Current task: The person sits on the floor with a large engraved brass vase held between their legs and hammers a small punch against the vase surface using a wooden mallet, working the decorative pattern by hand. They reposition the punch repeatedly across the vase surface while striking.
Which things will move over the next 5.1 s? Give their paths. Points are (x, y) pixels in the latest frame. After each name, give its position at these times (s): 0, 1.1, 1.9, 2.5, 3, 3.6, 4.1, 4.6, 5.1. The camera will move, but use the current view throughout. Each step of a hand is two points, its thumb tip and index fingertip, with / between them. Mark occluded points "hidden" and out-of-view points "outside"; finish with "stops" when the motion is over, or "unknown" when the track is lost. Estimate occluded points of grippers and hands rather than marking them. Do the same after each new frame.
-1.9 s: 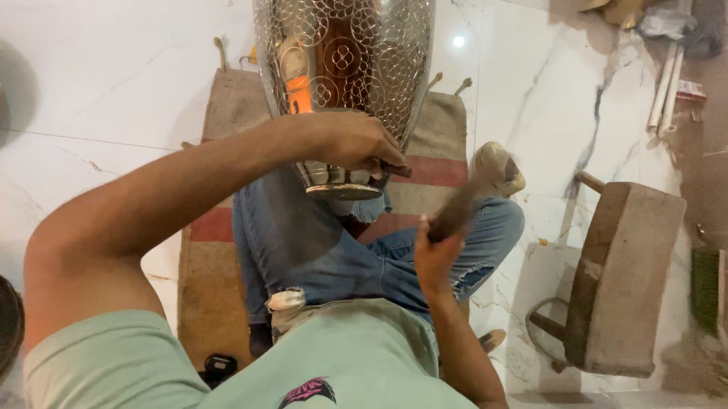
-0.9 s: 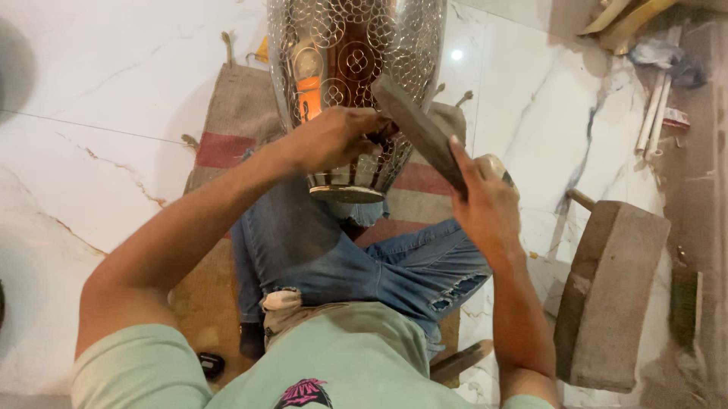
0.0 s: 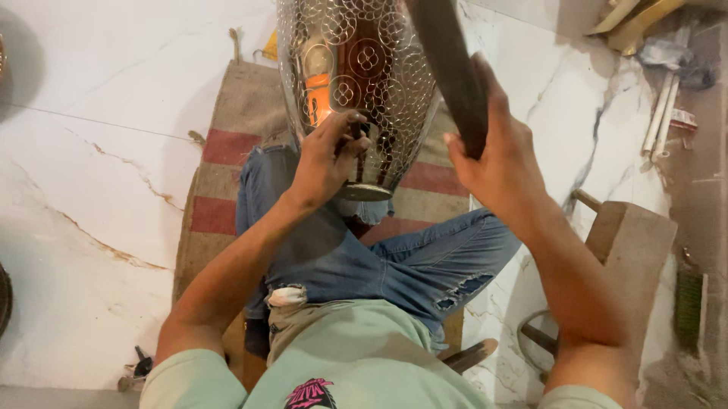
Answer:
long flat wooden mallet: (457, 80) (461, 187) (448, 133) (455, 126) (496, 203) (522, 199) (445, 132) (429, 82) (472, 209)
small metal punch: (357, 130) (397, 139) (366, 125) (382, 132) (397, 166) (397, 149) (360, 124) (350, 126) (387, 171)
left hand: (366, 141)/(360, 115) (387, 159)/(414, 138) (369, 147)/(369, 118) (377, 154)/(387, 131) (380, 177)/(408, 164) (383, 165)/(409, 144) (364, 144)/(365, 116) (359, 142)/(355, 119) (375, 177)/(401, 168)
right hand: (447, 129)/(488, 44) (433, 220)/(474, 194) (485, 158)/(447, 112) (466, 173)/(484, 123) (443, 218)/(479, 197) (459, 207)/(508, 190) (471, 159)/(447, 107) (447, 145)/(438, 78) (441, 216)/(469, 202)

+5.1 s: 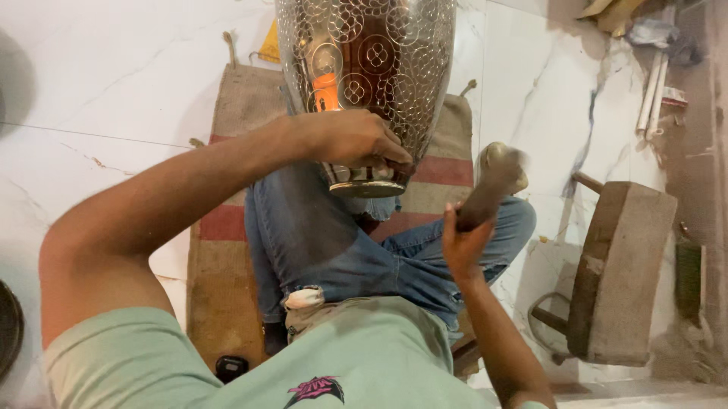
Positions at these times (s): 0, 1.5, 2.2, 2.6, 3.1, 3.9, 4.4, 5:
large engraved metal vase: (365, 55) (365, 55) (365, 55) (365, 55) (367, 43) (366, 40) (368, 33) (367, 45)
long flat wooden mallet: (483, 199) hidden (474, 89) (439, 195) (429, 180) stops
small metal punch: (398, 167) (356, 126) (227, 162) (231, 201) (251, 89) hidden hidden (230, 143)
left hand: (386, 174)/(411, 163) (363, 140)/(359, 123) (236, 155)/(224, 150) (235, 191)/(234, 186) (241, 73)/(261, 71) (277, 119)/(296, 133) (247, 87)/(267, 107) (245, 128)/(245, 128)
right hand: (450, 208)/(477, 192) (456, 128)/(413, 79) (453, 160)/(460, 111) (415, 238)/(424, 207) (452, 99)/(443, 97) (426, 61)/(409, 71) (403, 52)/(391, 61) (437, 164)/(448, 149)

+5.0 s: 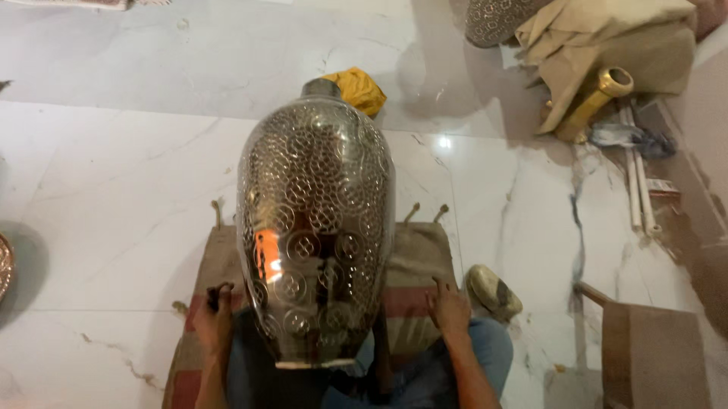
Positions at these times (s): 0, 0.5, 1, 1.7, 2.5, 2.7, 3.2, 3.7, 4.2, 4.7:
long flat wooden mallet: (381, 347) (382, 360) (436, 321) (425, 264) (367, 147) (382, 150) (397, 194) (388, 188) (303, 148) (247, 185)
small metal punch: (214, 298) (189, 372) (222, 286) (289, 207) (295, 221) (311, 204) (351, 201) (308, 206) (297, 214) (287, 239)
left hand: (228, 282)/(230, 279) (203, 354)/(197, 351) (253, 279)/(234, 274) (313, 213)/(285, 190) (314, 218)/(302, 208) (324, 213)/(318, 199) (348, 221)/(355, 209) (324, 214)/(309, 190) (315, 219)/(301, 202) (311, 230)/(295, 233)
right hand: (425, 289)/(435, 270) (360, 340)/(372, 293) (412, 332)/(429, 301) (432, 300)/(445, 252) (384, 164)/(321, 151) (415, 170)/(348, 140) (429, 231)/(411, 180) (432, 211)/(393, 165) (369, 169)/(307, 124) (322, 190)/(245, 170)

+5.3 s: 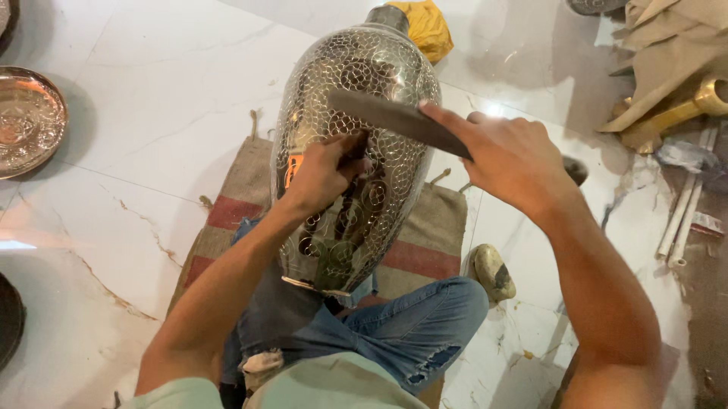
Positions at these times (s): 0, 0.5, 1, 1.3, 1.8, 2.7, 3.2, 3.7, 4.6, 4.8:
long flat wooden mallet: (449, 134) (449, 186) (449, 103) (416, 121) (419, 133) (440, 208) (449, 150) (420, 136) (444, 208) (436, 201)
small metal punch: (358, 145) (394, 163) (351, 140) (339, 148) (330, 161) (390, 171) (363, 150) (325, 168) (389, 181) (364, 156)
left hand: (366, 158)/(366, 134) (385, 176)/(392, 166) (360, 157)/(362, 131) (350, 161)/(343, 145) (345, 164)/(338, 152) (386, 186)/(395, 177) (363, 167)/(367, 137) (342, 170)/(332, 154) (385, 193)/(400, 182) (366, 178)/(373, 149)
right hand: (468, 156)/(430, 107) (441, 216)/(463, 169) (427, 146)/(463, 77) (435, 133)/(372, 88) (429, 141)/(364, 109) (429, 251)/(460, 211) (464, 174)/(439, 125) (422, 147)/(350, 115) (428, 246)/(467, 212) (437, 242)/(457, 191)

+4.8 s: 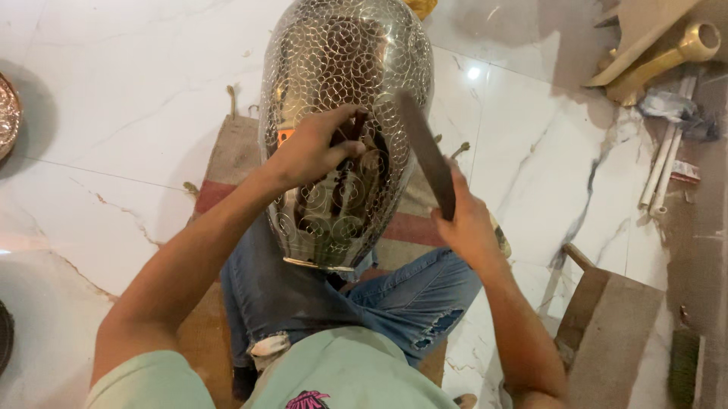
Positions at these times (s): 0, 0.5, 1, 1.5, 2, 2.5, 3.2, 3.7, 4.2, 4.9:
long flat wooden mallet: (432, 168) (436, 113) (366, 104) (437, 84) (487, 188) (457, 151) (420, 111) (426, 116) (494, 167) (440, 126)
small metal punch: (356, 126) (346, 129) (315, 147) (358, 141) (392, 168) (368, 131) (321, 141) (347, 136) (385, 164) (363, 141)
left hand: (361, 150)/(365, 118) (350, 145)/(351, 118) (337, 152)/(324, 140) (361, 159)/(367, 137) (377, 181)/(388, 173) (366, 152)/(376, 129) (337, 150)/(325, 129) (353, 152)/(355, 128) (373, 181)/(382, 170) (361, 161)/(371, 138)
right hand: (435, 210)/(453, 157) (456, 135)/(413, 84) (399, 124)/(328, 68) (436, 144)/(458, 72) (442, 214)/(499, 190) (450, 190)/(477, 139) (434, 114)/(365, 84) (449, 143)/(425, 81) (446, 202)/(505, 173) (439, 168)/(459, 104)

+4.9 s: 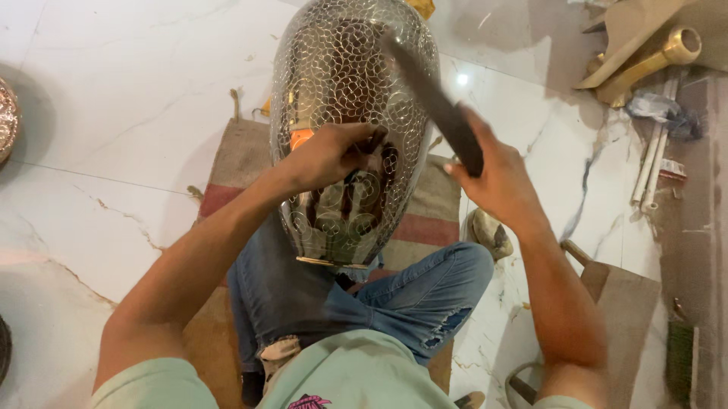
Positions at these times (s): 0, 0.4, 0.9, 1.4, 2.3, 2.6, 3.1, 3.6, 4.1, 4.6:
long flat wooden mallet: (449, 125) (386, 83) (399, 107) (444, 162) (439, 129) (416, 128) (323, 161) (403, 114) (539, 111) (441, 197)
small metal punch: (373, 141) (335, 145) (338, 149) (386, 162) (355, 141) (324, 159) (314, 189) (346, 154) (374, 157) (398, 179)
left hand: (371, 161)/(380, 138) (350, 158)/(341, 136) (352, 162)/(345, 144) (381, 182)/(396, 159) (360, 163)/(362, 135) (343, 164)/(332, 145) (336, 180)/(321, 177) (356, 168)/(352, 149) (376, 177)/(381, 151) (384, 188)/(397, 178)
right hand: (449, 166)/(469, 103) (419, 118)/(389, 39) (436, 126)/(374, 79) (446, 197)/(465, 146) (456, 157)/(422, 103) (431, 131)/(359, 104) (360, 164)/(280, 141) (443, 134)/(395, 87) (483, 164)/(530, 114) (437, 228)/(459, 188)

